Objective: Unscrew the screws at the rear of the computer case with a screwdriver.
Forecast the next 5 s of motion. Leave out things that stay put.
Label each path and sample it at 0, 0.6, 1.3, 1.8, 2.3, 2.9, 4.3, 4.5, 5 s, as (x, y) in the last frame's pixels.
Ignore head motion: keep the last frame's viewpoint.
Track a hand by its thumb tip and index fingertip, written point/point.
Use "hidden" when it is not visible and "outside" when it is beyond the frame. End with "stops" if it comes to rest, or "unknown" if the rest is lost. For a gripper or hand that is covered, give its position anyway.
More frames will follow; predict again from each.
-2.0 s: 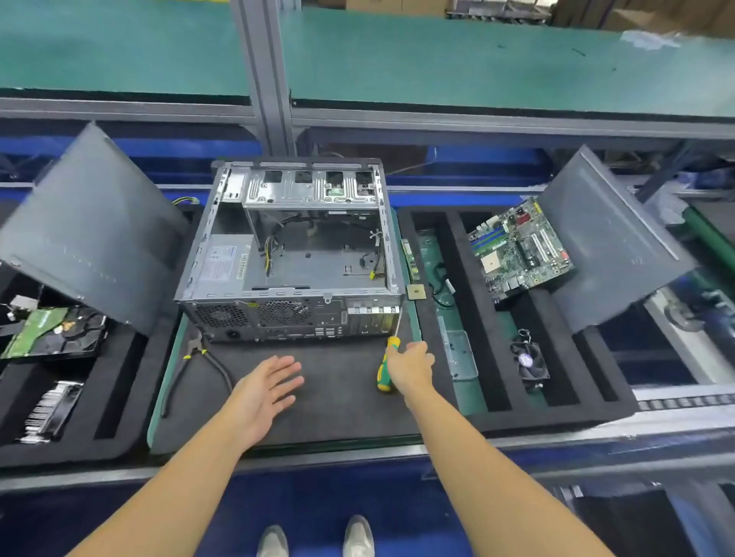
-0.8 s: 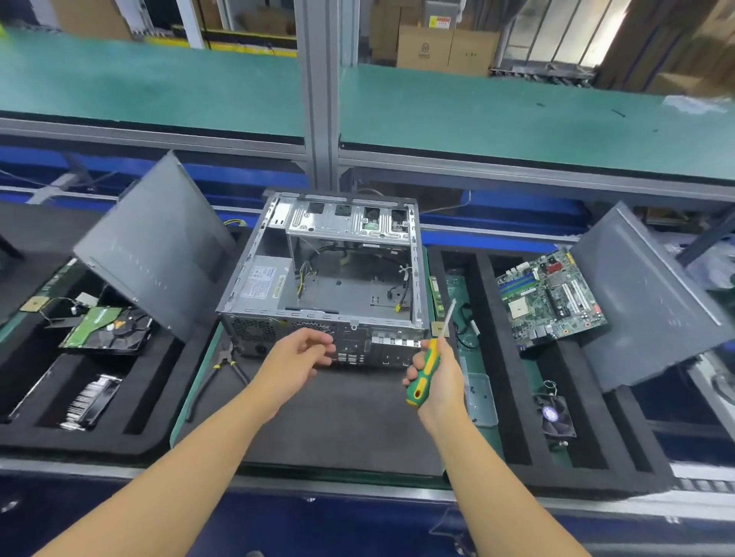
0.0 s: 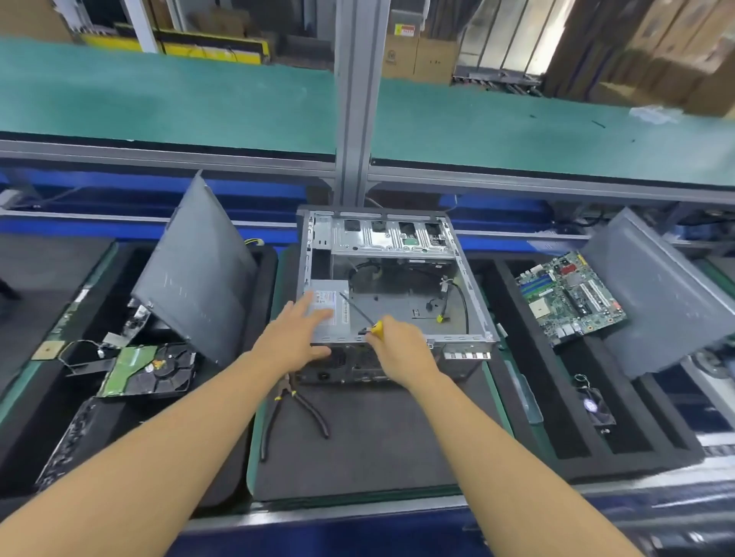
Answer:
green and yellow screwdriver: (376, 327) (386, 336) (400, 362) (402, 367) (404, 366) (401, 391) (384, 504) (370, 542) (375, 550)
open computer case: (388, 294) (393, 297) (398, 314) (399, 317) (397, 319) (403, 339) (401, 356) stops
black-handled pliers: (288, 402) (288, 402) (285, 407) (280, 373) (268, 391) stops
left hand: (330, 352)/(330, 307) (333, 359)/(322, 304) (309, 433)/(262, 407) (305, 384)/(268, 374) (300, 317)/(296, 300) (327, 365)/(342, 337) (354, 406)/(370, 376) (367, 448)/(372, 409) (368, 445)/(369, 417)
right hand: (368, 331)/(381, 337) (380, 340)/(394, 342) (392, 365)/(402, 367) (393, 369)/(401, 369) (396, 373)/(398, 355) (392, 395)/(396, 388) (383, 477)/(359, 467) (369, 508)/(356, 480) (374, 518)/(373, 472)

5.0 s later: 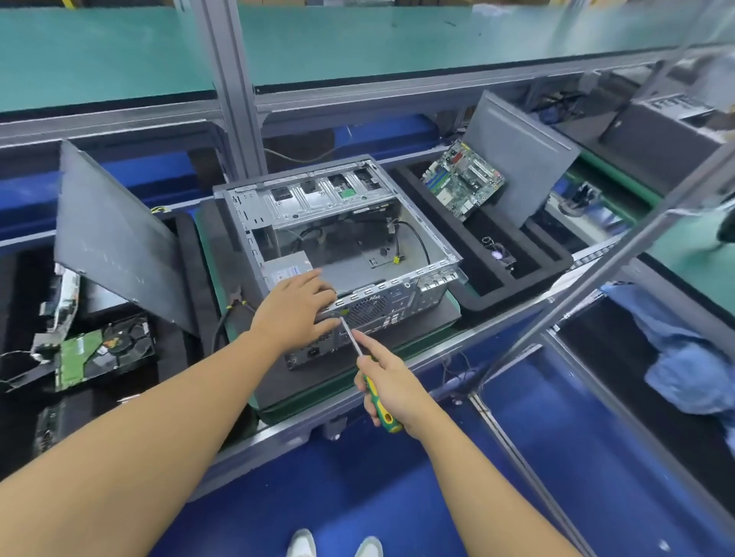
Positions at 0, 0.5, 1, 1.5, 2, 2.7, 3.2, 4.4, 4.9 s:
right hand: (360, 357)/(349, 329) (356, 353)/(342, 326) (354, 353)/(342, 325) (355, 354)/(344, 327) (350, 354)/(337, 363) (354, 354)/(343, 369) (347, 355)/(351, 366) (365, 362)/(345, 376) (369, 365)/(346, 381)

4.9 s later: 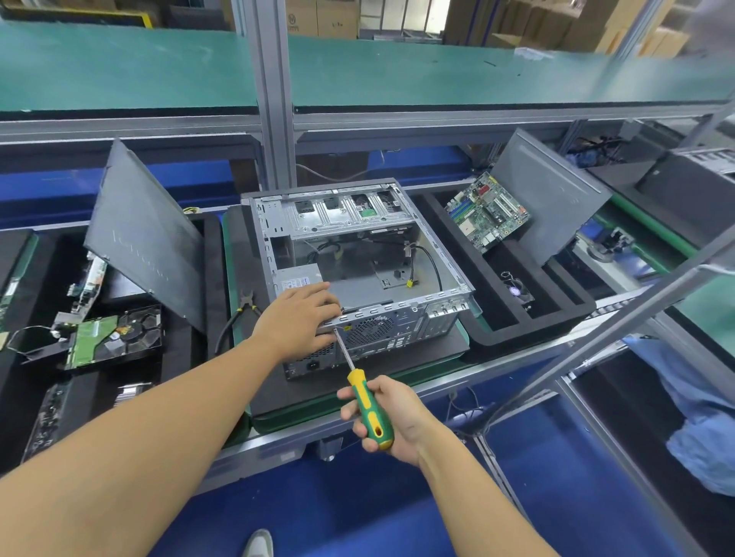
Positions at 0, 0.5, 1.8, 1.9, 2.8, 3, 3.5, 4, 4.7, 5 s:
left hand: (336, 336)/(337, 316) (335, 336)/(338, 315) (322, 309)/(342, 309) (322, 311)/(342, 306) (319, 314)/(314, 275) (319, 314)/(314, 275) (321, 312)/(316, 275) (320, 312)/(315, 276) (317, 309)/(315, 276) (313, 308)/(315, 275)
right hand: (364, 386)/(339, 399) (362, 382)/(341, 393) (360, 383)/(341, 393) (364, 387)/(338, 398) (350, 392)/(350, 399) (359, 383)/(346, 394) (361, 388)/(354, 392) (360, 392)/(340, 400) (355, 391)/(336, 404) (347, 390)/(351, 397)

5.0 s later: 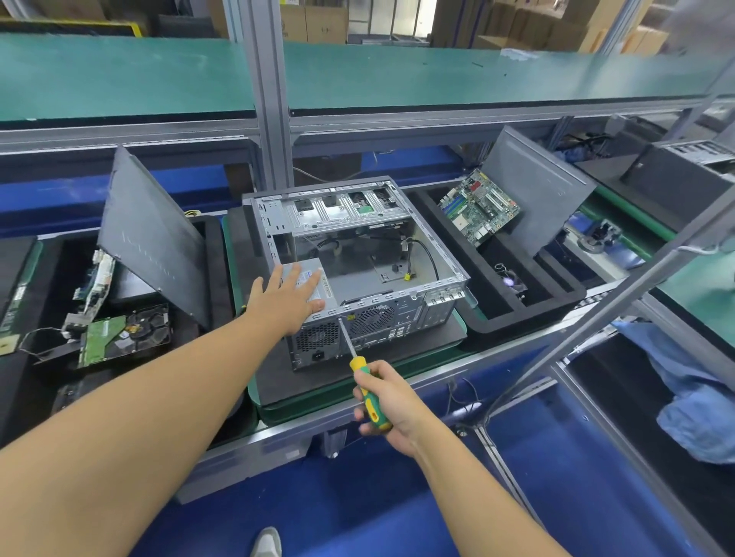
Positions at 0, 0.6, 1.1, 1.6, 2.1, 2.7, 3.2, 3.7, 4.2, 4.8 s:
left hand: (316, 300)/(317, 269) (317, 300)/(316, 271) (316, 301)/(317, 271) (313, 302)/(316, 271) (313, 302)/(316, 272) (318, 300)/(317, 272) (313, 302)/(316, 271) (297, 309)/(316, 274) stops
right hand: (353, 374)/(356, 380) (354, 378)/(358, 378) (357, 377)/(354, 378) (362, 377)/(345, 382) (364, 376)/(345, 382) (369, 362)/(358, 374) (362, 372)/(361, 373) stops

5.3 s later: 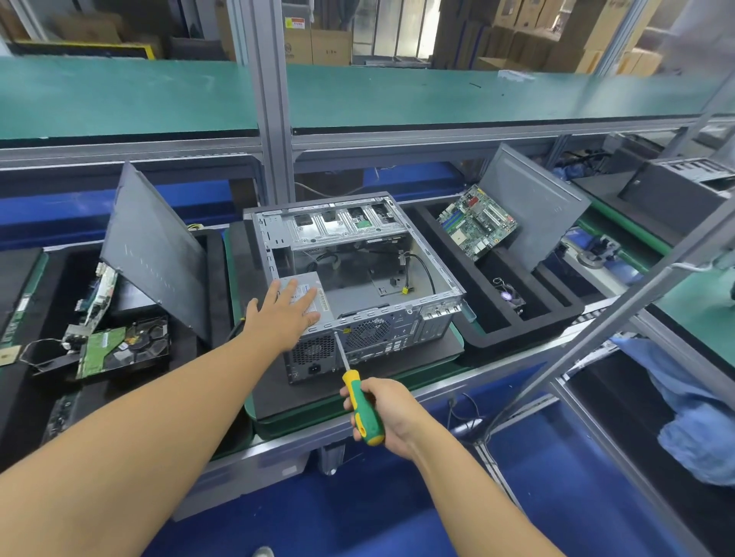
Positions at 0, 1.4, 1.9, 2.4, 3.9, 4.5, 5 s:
green and yellow screwdriver: (354, 386) (358, 385) (361, 382) (360, 385) (412, 318) (466, 278) (500, 284)
left hand: (301, 318)/(312, 286) (298, 322)/(314, 289) (339, 302)/(336, 307) (342, 340)/(343, 348) (395, 320)/(407, 324) (430, 258)/(427, 271) (461, 256)/(463, 261)
right hand: (361, 390)/(339, 398) (361, 382)/(351, 392) (362, 388)/(361, 388) (354, 389)/(358, 389) (386, 325)/(383, 322) (441, 283)/(444, 283) (489, 295)/(486, 297)

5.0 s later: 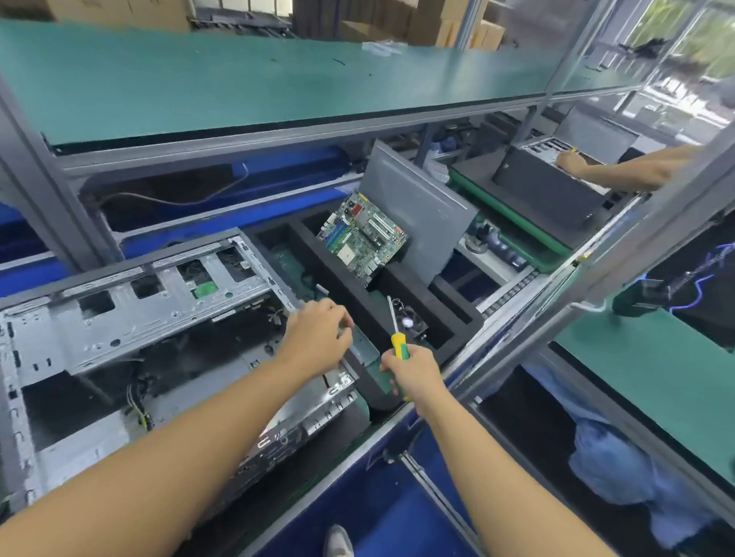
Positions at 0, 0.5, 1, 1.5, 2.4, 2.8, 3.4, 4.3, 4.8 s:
green and yellow screwdriver: (400, 345) (369, 323) (378, 304) (349, 326) outside outside outside outside outside
left hand: (347, 324)/(350, 327) (358, 309)/(338, 325) (346, 304)/(347, 314) (222, 360)/(243, 350) outside/(129, 459) outside/(133, 457) stops
right hand: (388, 360)/(385, 365) (369, 336)/(370, 338) (369, 318)/(366, 317) (334, 335)/(331, 333) outside outside outside outside outside

